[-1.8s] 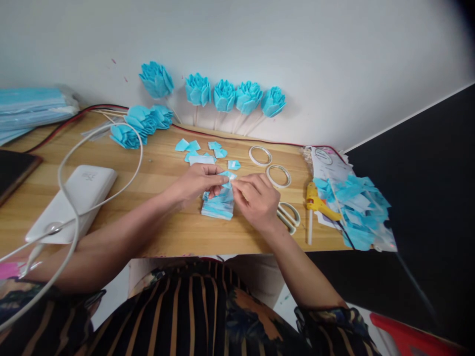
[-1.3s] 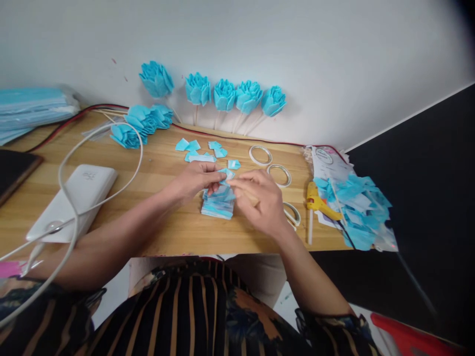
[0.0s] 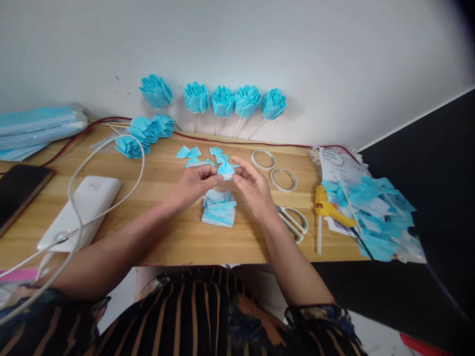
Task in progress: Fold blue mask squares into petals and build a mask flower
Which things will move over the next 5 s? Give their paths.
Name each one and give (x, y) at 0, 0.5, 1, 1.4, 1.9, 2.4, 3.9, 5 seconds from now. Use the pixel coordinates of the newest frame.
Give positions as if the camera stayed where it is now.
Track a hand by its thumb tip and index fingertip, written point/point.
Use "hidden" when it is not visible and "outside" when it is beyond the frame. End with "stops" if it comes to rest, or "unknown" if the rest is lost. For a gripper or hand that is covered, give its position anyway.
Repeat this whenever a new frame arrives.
folded blue mask petal: (226, 170) (229, 171) (222, 170) (225, 175) (227, 179) (231, 181) (225, 182) (225, 172)
left hand: (226, 178)/(216, 183) (231, 181)/(227, 177) (222, 178)/(215, 182) (226, 181)/(219, 186) (229, 184)/(218, 190) (231, 187)/(220, 193) (225, 187)/(219, 192) (226, 178)/(219, 184)
right hand: (231, 176)/(230, 157) (228, 178)/(231, 154) (281, 177)/(276, 165) (265, 195)/(261, 196) (266, 192)/(263, 194) (264, 187)/(259, 189) (234, 189)/(229, 191) (227, 177)/(226, 156)

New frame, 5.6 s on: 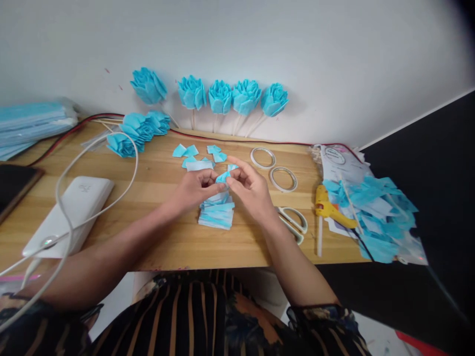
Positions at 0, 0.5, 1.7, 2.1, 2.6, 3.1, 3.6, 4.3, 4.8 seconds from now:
folded blue mask petal: (223, 178) (227, 178) (219, 181) (215, 183) (220, 185) (217, 184) (217, 182) (226, 175) (223, 172)
left hand: (229, 186)/(217, 189) (225, 182)/(218, 185) (221, 175)/(217, 178) (217, 173)/(212, 180) (224, 181)/(221, 184) (218, 175)/(213, 179) (221, 171)/(215, 178) (221, 181)/(215, 183) (216, 176)/(212, 180)
right hand: (227, 178)/(226, 158) (231, 174)/(230, 157) (223, 186)/(221, 161) (222, 187)/(218, 163) (220, 185)/(218, 165) (223, 181)/(223, 158) (222, 184)/(221, 162) (231, 177)/(231, 157) (231, 176)/(230, 160)

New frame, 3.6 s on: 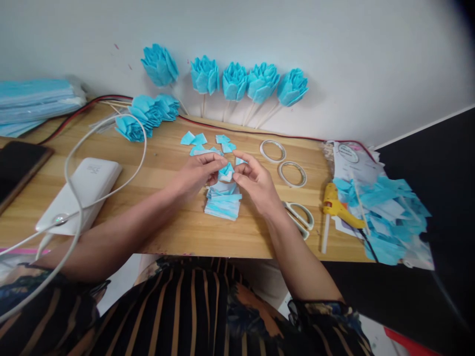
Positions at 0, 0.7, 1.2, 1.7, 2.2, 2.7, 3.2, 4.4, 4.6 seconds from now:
folded blue mask petal: (226, 172) (236, 165) (234, 162) (227, 155) (232, 160) stops
left hand: (232, 160)/(225, 167) (231, 170)/(225, 173) (227, 166)/(222, 169) (221, 160)/(216, 163) (229, 168)/(226, 170) stops
right hand: (232, 174)/(231, 152) (241, 167)/(242, 147) (241, 167)/(241, 150) (251, 160)/(245, 161) (236, 172)/(232, 173) (235, 173)/(235, 177) stops

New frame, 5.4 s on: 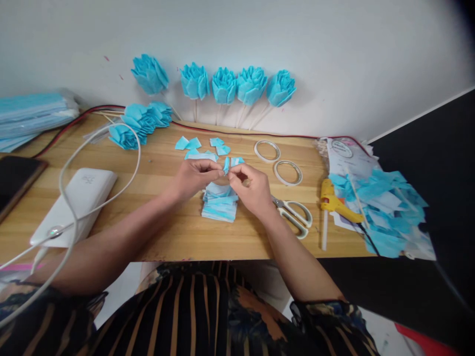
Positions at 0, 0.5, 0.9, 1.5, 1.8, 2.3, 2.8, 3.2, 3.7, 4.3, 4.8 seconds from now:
folded blue mask petal: (226, 166) (225, 156) (228, 164) (232, 160) (230, 160) (227, 162) (227, 164) (227, 164) (227, 166) (228, 163) (231, 161)
left hand: (224, 173)/(221, 177) (223, 164)/(214, 169) (225, 169)/(218, 173) (220, 161)/(216, 168) (222, 171)/(228, 172) (224, 170)/(223, 173) (220, 172)/(222, 175) (223, 172)/(223, 175) (219, 175)/(222, 178) (224, 169)/(222, 175) (217, 155)/(216, 164)
right hand: (231, 176)/(229, 180) (246, 160)/(239, 165) (235, 168)/(236, 176) (237, 166)/(237, 172) (234, 166)/(234, 171) (229, 170)/(229, 175) (228, 172)/(230, 179) (228, 172)/(230, 178) (227, 173)/(229, 179) (230, 169)/(232, 176) (235, 166)/(236, 173)

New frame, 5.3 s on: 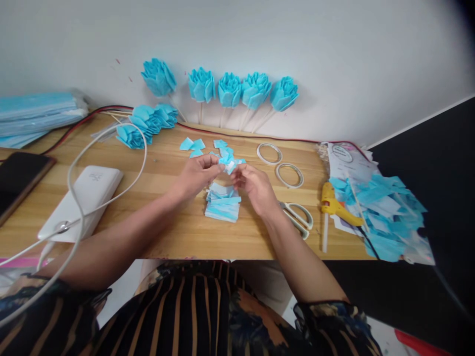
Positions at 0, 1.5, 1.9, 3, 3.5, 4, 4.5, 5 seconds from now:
folded blue mask petal: (229, 163) (223, 175) (226, 177) (230, 168) (235, 164) (235, 164) (235, 163) (231, 165)
left hand: (224, 166)/(220, 171) (225, 165)/(220, 171) (229, 170)/(225, 175) (223, 156)/(222, 167) (227, 171)/(227, 173) (228, 169)/(223, 174) (224, 164)/(224, 171) (227, 170)/(221, 175)
right hand: (241, 169)/(233, 175) (228, 182)/(231, 186) (227, 178)/(229, 182) (234, 174)/(238, 179) (239, 169)/(244, 175) (238, 170)/(244, 175) (239, 169)/(243, 176) (238, 168)/(237, 169)

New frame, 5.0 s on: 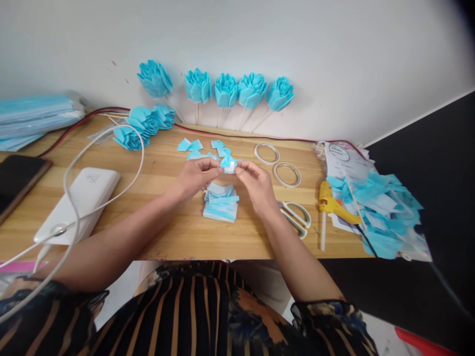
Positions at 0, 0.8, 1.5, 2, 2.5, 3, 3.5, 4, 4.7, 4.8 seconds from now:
right hand: (236, 168)/(234, 169) (231, 174)/(230, 178) stops

